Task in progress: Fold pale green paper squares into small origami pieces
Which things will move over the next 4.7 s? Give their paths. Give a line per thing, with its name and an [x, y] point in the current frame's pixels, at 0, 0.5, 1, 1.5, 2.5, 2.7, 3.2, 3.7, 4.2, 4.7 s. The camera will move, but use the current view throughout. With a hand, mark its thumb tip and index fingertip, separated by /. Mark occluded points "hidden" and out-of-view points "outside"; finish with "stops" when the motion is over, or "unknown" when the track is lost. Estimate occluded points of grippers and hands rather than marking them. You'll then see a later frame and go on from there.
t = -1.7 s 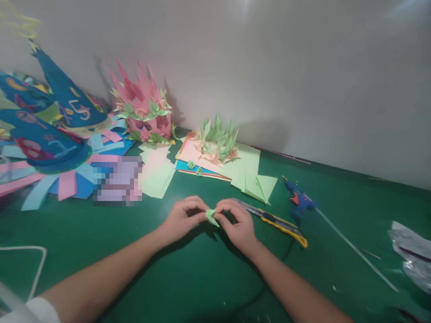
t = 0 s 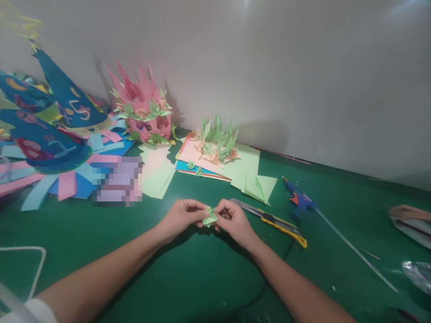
small pale green origami piece: [210, 218] [207, 208] [206, 210] [202, 214] [206, 210] [205, 212] [207, 211] [206, 211] [207, 209] [208, 213]
left hand: [211, 213]/[210, 212] [207, 204]/[205, 204] [208, 205]/[205, 206] [205, 208]/[202, 210] [206, 201]/[204, 206] [206, 203]/[203, 208] [207, 203]/[204, 212] [206, 203]/[205, 205] [209, 213]/[208, 206] [210, 207]/[207, 210]
right hand: [210, 216]/[218, 216] [214, 208]/[215, 208] [215, 211]/[212, 212] [212, 219]/[205, 218] [213, 214]/[210, 216] [213, 215]/[209, 217] [213, 215]/[210, 218] stops

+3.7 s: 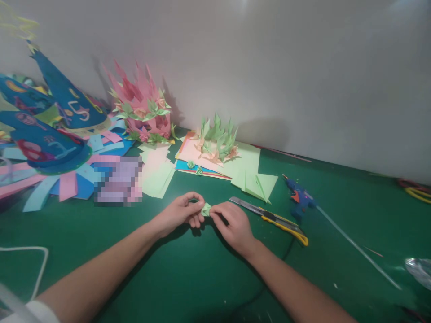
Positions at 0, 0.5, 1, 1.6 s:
left hand: [206, 202]/[205, 204] [209, 211]/[208, 204] [210, 205]/[208, 208] [212, 212]/[210, 209]

